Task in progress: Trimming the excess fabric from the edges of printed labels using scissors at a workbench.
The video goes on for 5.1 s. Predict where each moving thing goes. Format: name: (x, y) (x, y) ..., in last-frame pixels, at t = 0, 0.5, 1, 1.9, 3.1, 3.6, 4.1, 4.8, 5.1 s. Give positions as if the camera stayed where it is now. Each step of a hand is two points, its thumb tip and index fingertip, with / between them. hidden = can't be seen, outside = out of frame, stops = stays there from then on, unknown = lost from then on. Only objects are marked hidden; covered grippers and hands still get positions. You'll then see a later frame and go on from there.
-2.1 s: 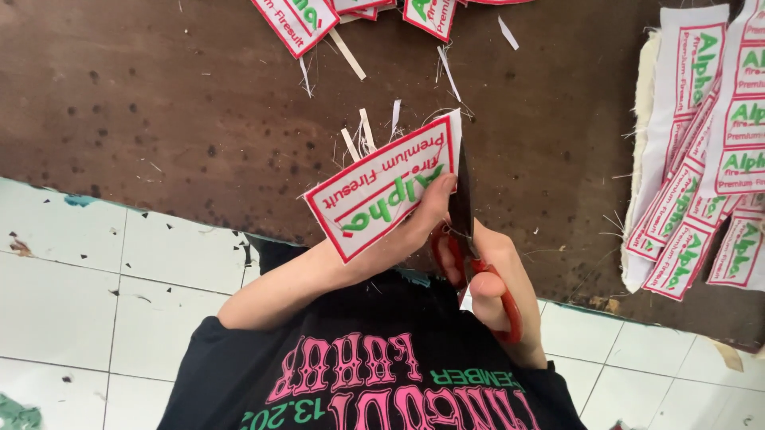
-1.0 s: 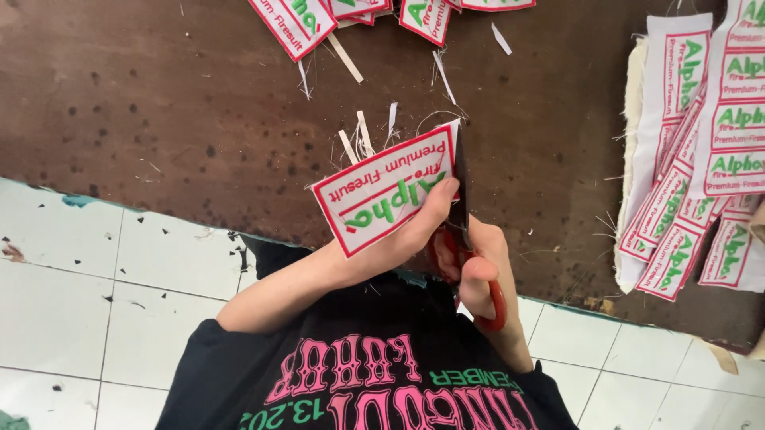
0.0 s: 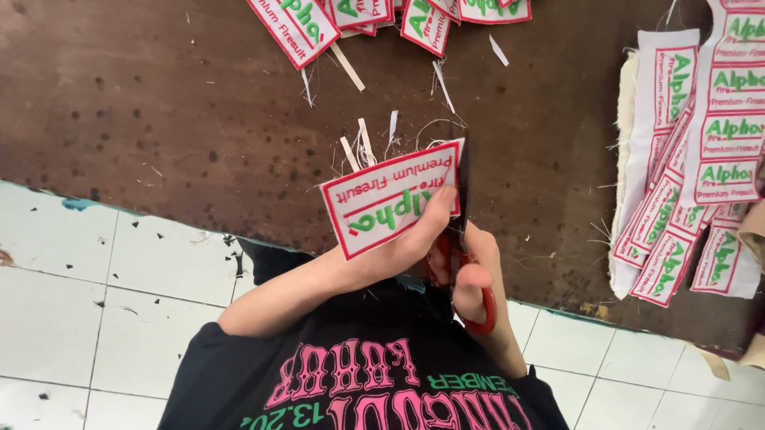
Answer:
red-handled scissors: (460, 242) (460, 241) (459, 236) (461, 240) (452, 261) (448, 252) (444, 252) (473, 233) (509, 225)
single Alpha label: (394, 198) (401, 207) (403, 208) (404, 218) (375, 161) (378, 158) (370, 158) (430, 227) (469, 207)
left hand: (448, 191)/(444, 190) (452, 193)/(449, 186) (452, 204)/(448, 178) (455, 208)/(455, 179) (417, 197)/(421, 198) (414, 192)/(416, 197) (410, 192)/(413, 199) (440, 265)/(430, 258) (413, 219)/(403, 219)
right hand: (488, 296)/(434, 266) (491, 283)/(437, 267) (486, 292)/(428, 259) (499, 278)/(433, 257) (481, 301)/(416, 254) (477, 284)/(417, 259) (469, 282)/(423, 266) (436, 236)/(435, 260) (477, 226)/(473, 245)

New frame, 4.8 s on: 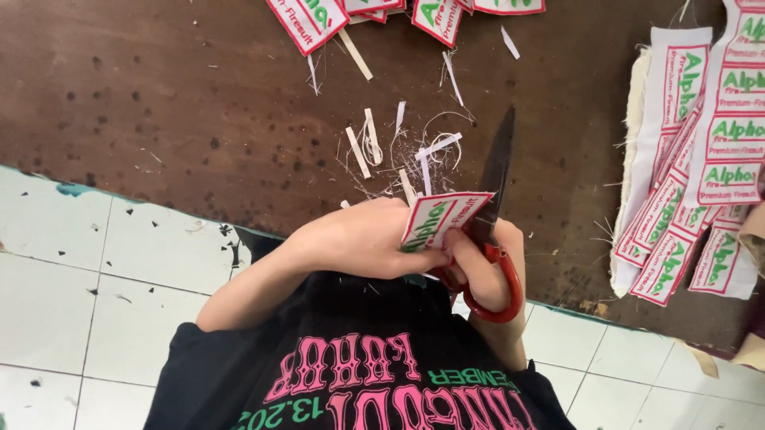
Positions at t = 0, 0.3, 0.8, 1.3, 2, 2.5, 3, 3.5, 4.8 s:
red-handled scissors: (483, 227) (519, 219) (491, 231) (461, 237) stops
single Alpha label: (440, 220) (479, 201) (440, 221) (468, 117) (411, 118) (415, 124) (413, 121) (413, 122) (416, 132)
left hand: (451, 258)/(439, 251) (423, 211)/(412, 212) (432, 194)/(442, 189) (431, 156)/(410, 150) (446, 171)/(443, 188) (438, 170)/(412, 203) (436, 169)/(416, 202) (435, 171)/(414, 202) (437, 177)/(407, 209)
right hand: (445, 229)/(443, 253) (486, 220)/(482, 239) (471, 235)/(469, 256) (511, 268)/(409, 236) (509, 286)/(416, 220) (490, 280)/(429, 243) (489, 280)/(427, 238) (485, 280)/(430, 245) (493, 281)/(429, 245)

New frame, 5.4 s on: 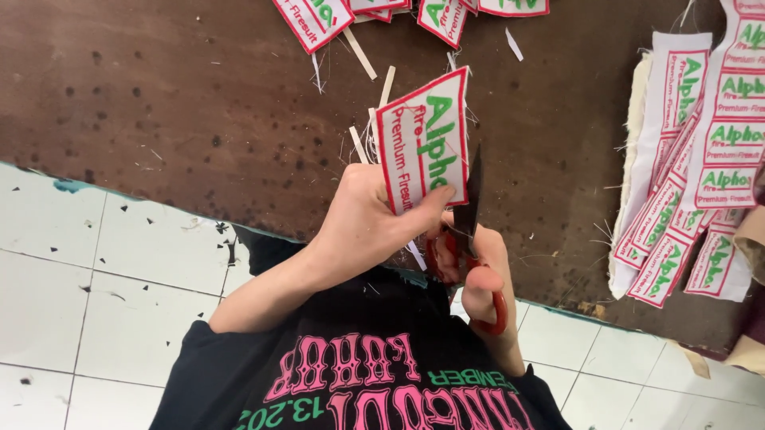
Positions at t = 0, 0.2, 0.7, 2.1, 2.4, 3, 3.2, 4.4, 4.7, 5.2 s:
single Alpha label: (424, 142) (422, 142) (425, 156) (411, 152) (407, 155) (410, 160) (419, 158) (428, 153) (428, 160) (440, 180)
left hand: (446, 190)/(419, 224) (447, 190)/(431, 216) (453, 182)/(434, 204) (444, 183)/(449, 167) (441, 186)/(443, 175) (443, 190)/(448, 179) (444, 196)/(449, 160) (450, 185)/(457, 182) (445, 195)/(452, 183) (456, 212)/(465, 204)
right hand: (494, 283)/(434, 252) (492, 280)/(434, 245) (495, 294)/(431, 246) (437, 286)/(487, 173) (428, 280)/(481, 176) (439, 271)/(461, 191) (440, 274)/(431, 247) (498, 295)/(430, 255) (500, 289)/(441, 264) (506, 296)/(447, 270)

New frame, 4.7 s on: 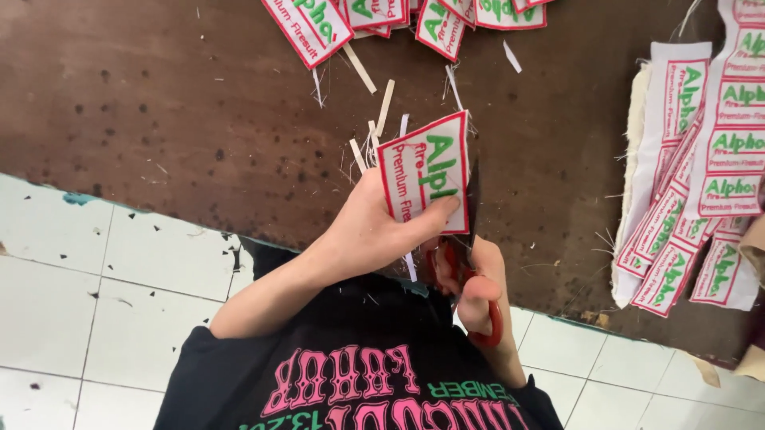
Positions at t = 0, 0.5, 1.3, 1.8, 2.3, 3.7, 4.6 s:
red-handled scissors: (465, 257) (468, 259) (470, 254) (462, 261) (466, 262) (515, 243) (582, 263)
single Alpha label: (426, 176) (436, 193) (430, 208) (433, 217) (433, 219) (410, 172) outside
bunch of white fabric scraps and threads: (371, 146) (371, 146) (371, 146) (371, 146) (371, 146) (371, 146) (416, 209)
left hand: (443, 210)/(450, 198) (454, 227)/(463, 219) (458, 187)/(471, 167) (450, 203)/(461, 190) (453, 206)/(463, 195) (459, 160)/(446, 169) (419, 246)/(432, 194)
right hand: (497, 305)/(440, 277) (504, 311)/(447, 283) (504, 306)/(445, 282) (497, 312)/(438, 282) (489, 303)/(445, 287) (565, 282)/(467, 244) (637, 287)/(525, 259)

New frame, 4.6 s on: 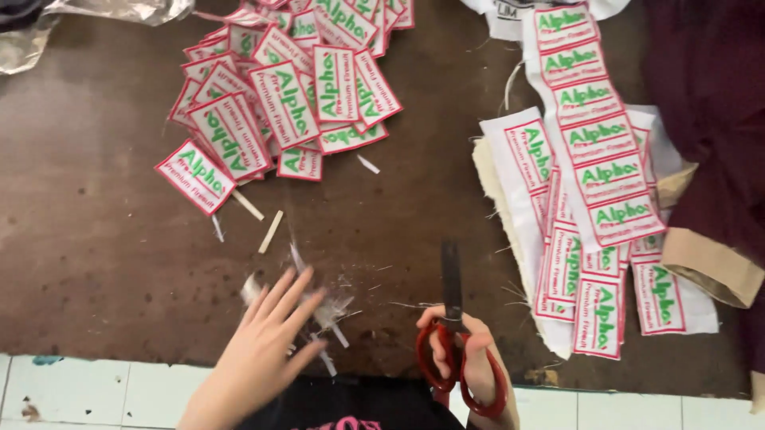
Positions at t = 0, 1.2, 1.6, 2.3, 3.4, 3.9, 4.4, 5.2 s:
red-handled scissors: (454, 324) (583, 377) (578, 375) (562, 387) (375, 360) (383, 362) (358, 365) (376, 363)
long strip of Alpha labels: (591, 122) (586, 129) (580, 115) (425, 158) (387, 206) (377, 209) (369, 222) (394, 206)
bunch of white fabric scraps and threads: (308, 305) (286, 349) stops
left hand: (323, 336)/(322, 288) (615, 258)/(624, 230) (623, 214)/(627, 207) (344, 217)/(339, 201) (303, 269)/(323, 247) (303, 264)/(309, 262) (307, 289)/(310, 279) (324, 276)/(334, 249)
right hand: (486, 339)/(419, 329) (599, 390)/(544, 376) (595, 373)/(541, 371) (573, 390)/(530, 373) (386, 379)/(356, 352) (410, 381)/(361, 357) (358, 413)/(345, 363) (387, 386)/(359, 370)

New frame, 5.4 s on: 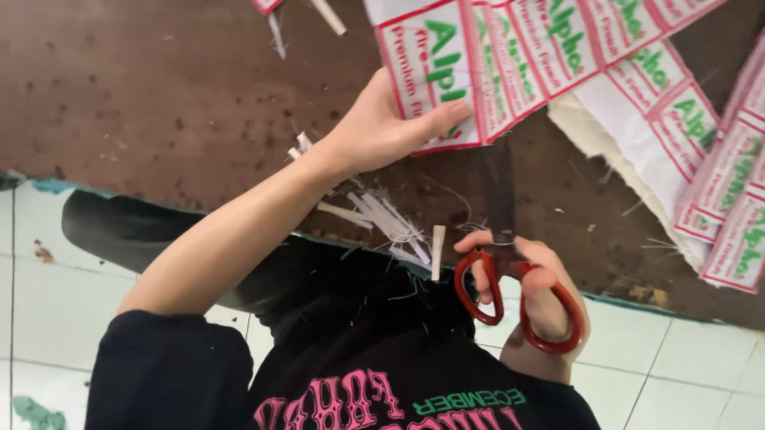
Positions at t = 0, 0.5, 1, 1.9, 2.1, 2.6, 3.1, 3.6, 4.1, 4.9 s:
red-handled scissors: (504, 245) (503, 250) (499, 252) (506, 255) (505, 258) (506, 257) (499, 235) (498, 236) (471, 262) (445, 249)
long strip of Alpha labels: (535, 50) (540, 49) (520, 61) (526, 55) (528, 39) (538, 26) (527, 1) outside (494, 31) (459, 68)
left hand: (463, 113)/(472, 75) (467, 114)/(480, 76) (465, 122)/(479, 89) (457, 131)/(474, 118) (442, 120)/(463, 114) (442, 128)/(467, 113) (421, 93)/(444, 117) (435, 80)/(437, 106) (426, 127)/(428, 151) (408, 173)/(412, 187)
right hand: (548, 276)/(460, 253) (540, 283)/(458, 251) (526, 281)/(459, 246) (520, 292)/(462, 247) (519, 291)/(461, 251) (509, 289)/(460, 251) (502, 271)/(456, 238) (524, 271)/(458, 235) (518, 296)/(431, 253) (459, 273)/(423, 268)

